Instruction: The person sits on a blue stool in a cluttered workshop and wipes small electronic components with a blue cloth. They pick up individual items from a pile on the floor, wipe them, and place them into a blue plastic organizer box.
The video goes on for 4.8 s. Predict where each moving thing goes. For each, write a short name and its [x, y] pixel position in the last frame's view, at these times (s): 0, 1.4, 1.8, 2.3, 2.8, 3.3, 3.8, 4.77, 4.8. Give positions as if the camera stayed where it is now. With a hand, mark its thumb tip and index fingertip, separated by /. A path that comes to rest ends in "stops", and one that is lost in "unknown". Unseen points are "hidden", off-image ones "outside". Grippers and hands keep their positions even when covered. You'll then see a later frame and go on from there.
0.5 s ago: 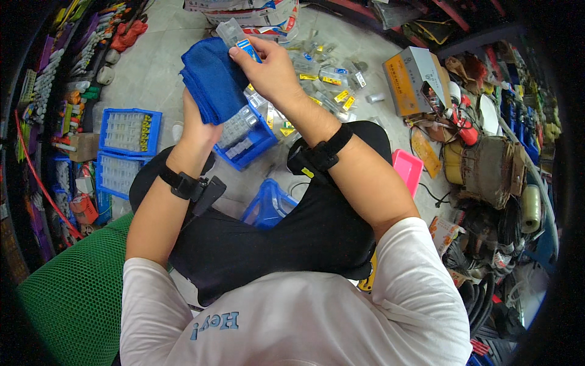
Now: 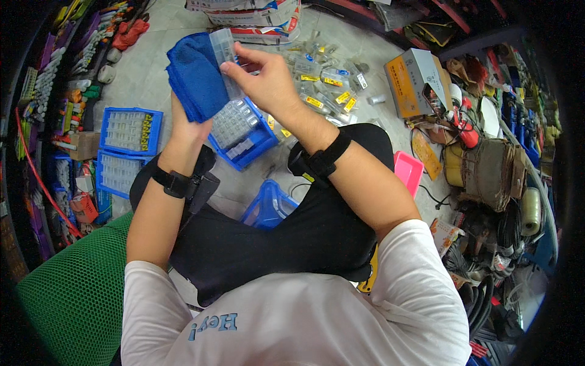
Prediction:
blue cloth: [197, 77] [216, 87] [226, 90] [217, 85] [224, 91] [189, 77] [229, 91] [185, 80] [181, 83]
clear plastic case with blue label: [226, 59] [249, 40] [254, 35] [240, 48] [254, 43] [222, 60] [261, 35] [373, 106] [366, 111]
left hand: [187, 67]/[207, 55] [214, 83]/[219, 72] [213, 81]/[231, 75] [205, 72]/[219, 62] [216, 77]/[229, 67] [178, 70]/[192, 57] [216, 81]/[231, 71] [160, 83]/[176, 67] [158, 86]/[173, 70]
right hand: [227, 65]/[238, 45] [244, 39]/[249, 29] [255, 37]/[257, 32] [243, 42]/[250, 31] [247, 37]/[249, 28] [215, 60]/[219, 49] [258, 26]/[260, 19] [368, 94]/[370, 93] [362, 101]/[363, 101]

